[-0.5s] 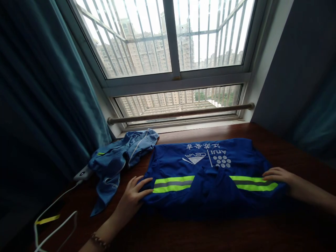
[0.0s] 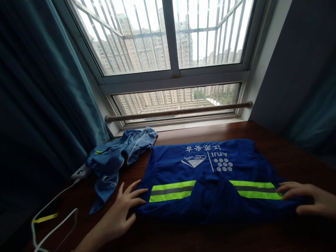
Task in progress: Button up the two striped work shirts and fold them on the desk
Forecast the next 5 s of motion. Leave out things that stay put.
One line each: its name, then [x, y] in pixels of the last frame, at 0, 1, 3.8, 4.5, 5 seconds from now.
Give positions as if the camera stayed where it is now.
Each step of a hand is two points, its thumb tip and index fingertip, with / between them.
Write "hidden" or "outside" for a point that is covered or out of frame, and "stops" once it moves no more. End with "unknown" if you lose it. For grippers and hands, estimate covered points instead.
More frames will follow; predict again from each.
dark blue striped work shirt with white logo: [210, 181] [209, 181] [273, 159] [263, 150] [263, 150]
light blue striped work shirt: [119, 156] [119, 156] [119, 156] [121, 156] [156, 169]
left hand: [134, 210]/[149, 201] [150, 180]/[151, 168] [170, 152]/[169, 147] [161, 152]/[162, 150] [152, 155]/[149, 147]
right hand: [283, 193]/[266, 176] [266, 176]/[262, 162] [268, 139]/[267, 141] [196, 160]/[193, 156] [194, 166]/[194, 156]

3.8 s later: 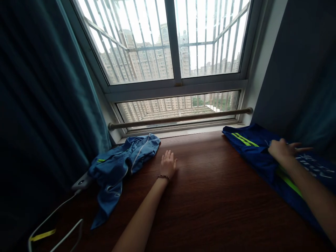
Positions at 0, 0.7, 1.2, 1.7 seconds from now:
dark blue striped work shirt with white logo: [281, 165] [270, 155] stops
light blue striped work shirt: [122, 165] [128, 164] [163, 178] [186, 166]
left hand: [175, 159]/[173, 154] [167, 159]/[167, 157] [158, 163]/[154, 155] [149, 173]/[148, 171]
right hand: [273, 145]/[272, 146] [202, 167]/[199, 163] [201, 173]/[200, 163] [242, 147]/[241, 146]

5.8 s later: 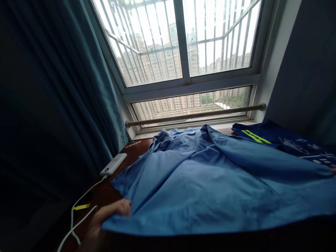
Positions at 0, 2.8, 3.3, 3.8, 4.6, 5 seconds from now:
light blue striped work shirt: [210, 182] [192, 178] [193, 177] [199, 173] [200, 184] [200, 184]
left hand: [123, 210]/[128, 210] [168, 142]/[164, 143] [180, 159]/[184, 150] [199, 193]/[199, 188] [197, 196]/[199, 192] [186, 160]/[181, 154]

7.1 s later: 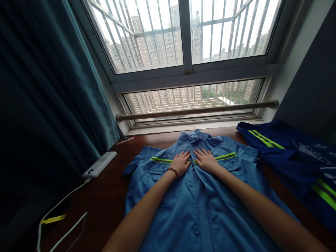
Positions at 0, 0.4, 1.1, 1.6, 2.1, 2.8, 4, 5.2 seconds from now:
left hand: [191, 162]/[192, 155] [191, 162]/[192, 159] [190, 158]/[188, 157] [193, 152]/[189, 150] [189, 146]/[187, 144] [193, 145]/[189, 142] [193, 142]/[188, 141] [189, 150]/[182, 146]
right hand: [195, 160]/[193, 152] [193, 162]/[196, 158] [204, 149]/[203, 151] [203, 145]/[204, 146] unknown

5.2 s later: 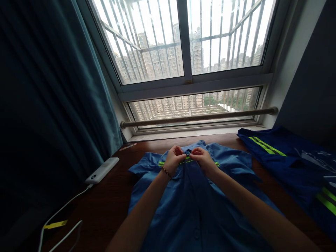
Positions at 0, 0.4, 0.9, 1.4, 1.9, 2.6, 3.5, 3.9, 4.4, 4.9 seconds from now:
light blue striped work shirt: [195, 196] [196, 198] [197, 201] [200, 204] [197, 194] stops
left hand: [189, 156]/[182, 152] [188, 153]/[185, 151] [186, 161]/[183, 155] [192, 176]/[191, 176] [185, 159]/[186, 159] [191, 160]/[189, 160] [194, 158]/[191, 155] [193, 157]/[191, 155] unknown
right hand: [190, 155]/[193, 153] [191, 155]/[187, 155] [204, 159]/[201, 153] [200, 191]/[204, 180] [196, 167]/[200, 162] [202, 156]/[198, 157] [199, 155]/[196, 157] [198, 155]/[196, 157] [194, 162]/[196, 161] [193, 161]/[197, 162]

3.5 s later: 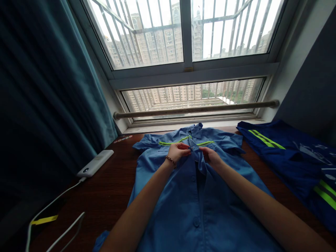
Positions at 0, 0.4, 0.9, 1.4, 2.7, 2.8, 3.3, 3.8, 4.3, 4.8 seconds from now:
right hand: [199, 148]/[196, 150] [198, 148]/[196, 150] [193, 155]/[196, 154] [193, 154]/[196, 155] [192, 162]/[198, 158] [195, 170]/[198, 163] [203, 155]/[203, 155] [204, 161]/[204, 158] [204, 164]/[202, 163] [200, 163]/[199, 162]

